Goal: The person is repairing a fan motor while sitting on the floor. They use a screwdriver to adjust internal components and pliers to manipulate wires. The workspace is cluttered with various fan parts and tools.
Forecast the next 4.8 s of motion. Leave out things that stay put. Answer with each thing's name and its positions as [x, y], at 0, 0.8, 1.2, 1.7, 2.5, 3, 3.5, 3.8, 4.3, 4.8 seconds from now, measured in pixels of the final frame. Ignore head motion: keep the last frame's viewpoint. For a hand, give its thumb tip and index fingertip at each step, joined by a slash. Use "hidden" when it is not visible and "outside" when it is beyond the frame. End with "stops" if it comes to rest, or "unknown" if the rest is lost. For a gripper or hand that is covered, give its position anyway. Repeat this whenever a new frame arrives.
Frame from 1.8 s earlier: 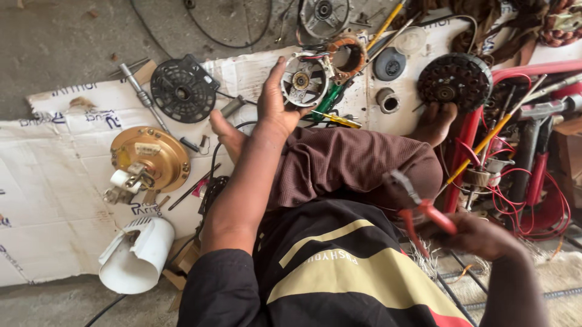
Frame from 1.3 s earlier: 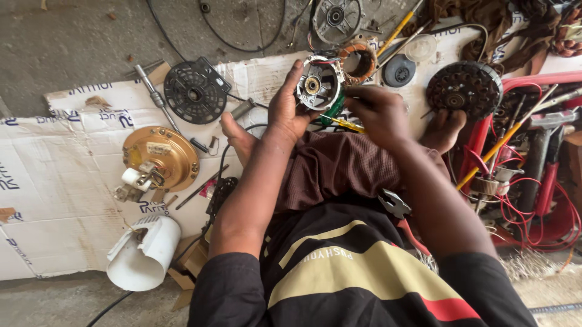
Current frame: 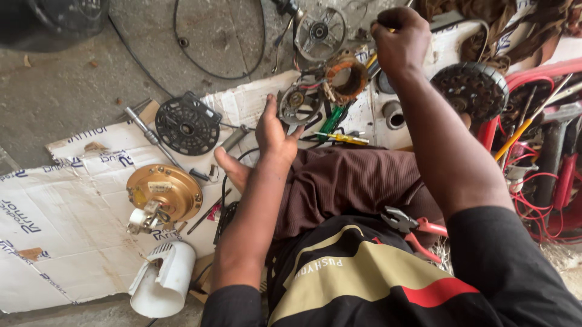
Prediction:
silver motor end cover with wires: [299, 103] [290, 96] stops
small pink-topped plastic packet: [216, 211] [216, 211] [216, 211] [219, 199] [188, 227] [283, 175] [203, 195] [206, 186] stops
left hand: [268, 96]/[275, 95] [194, 171]/[211, 179] [126, 251]/[126, 248] [209, 215]/[202, 226] [168, 270]/[162, 264] [279, 237]/[274, 231] [190, 238]/[147, 228] [272, 117]/[249, 104] [279, 98]/[275, 93] [279, 100]/[270, 95]
right hand: [375, 26]/[379, 18] [402, 125]/[405, 122] [417, 106]/[418, 106] [418, 105]/[422, 110] [409, 155]/[402, 149] [310, 229]/[287, 213] [361, 176]/[355, 164] [374, 151]/[373, 133] [302, 115]/[301, 99] [295, 99]/[291, 87]

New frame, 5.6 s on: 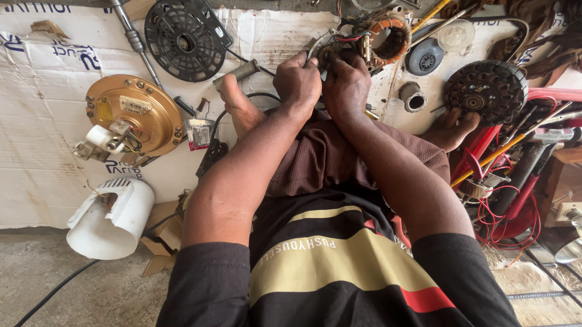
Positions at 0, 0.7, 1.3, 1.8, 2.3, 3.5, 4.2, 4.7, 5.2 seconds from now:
red-handled pliers: [397, 227] [397, 227] [397, 227] [397, 227] [397, 227] [397, 227] [397, 227] [409, 206] [424, 224]
silver motor end cover with wires: [326, 53] [327, 53] [334, 55] [369, 56] stops
small metal retainer ring: hidden hidden [311, 61] [305, 59] [298, 58] [369, 67] outside outside outside
clear round plastic lid: [455, 35] [455, 35] [455, 35] [455, 35] [426, 45] [444, 11] stops
left hand: [314, 59]/[307, 51] [316, 57]/[312, 50] [314, 54]/[308, 54] [298, 50]/[291, 44] [299, 39]/[295, 33] [371, 73]/[373, 62] outside outside outside/[580, 65]
right hand: [332, 68]/[330, 53] [330, 71]/[328, 56] [381, 205]/[359, 198] [465, 81]/[473, 68] [434, 70]/[448, 62] outside [529, 81]/[539, 55] [424, 226]/[421, 217] [444, 264]/[423, 239]

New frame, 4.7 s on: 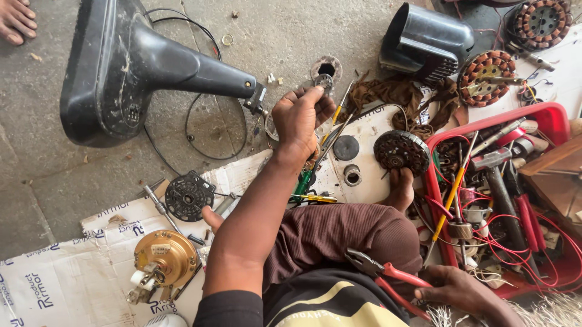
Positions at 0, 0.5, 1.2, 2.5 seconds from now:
red-handled pliers: [387, 275] [391, 286] [420, 255] [365, 69]
small metal retainer ring: [324, 84] [318, 85] [318, 85] [330, 97]
left hand: [318, 87]/[317, 89] [343, 139]/[345, 140] [417, 299]/[421, 260] [321, 96]/[323, 103]
right hand: [416, 293]/[416, 286] outside/[414, 306] [424, 276]/[395, 225] [385, 53]/[386, 25]

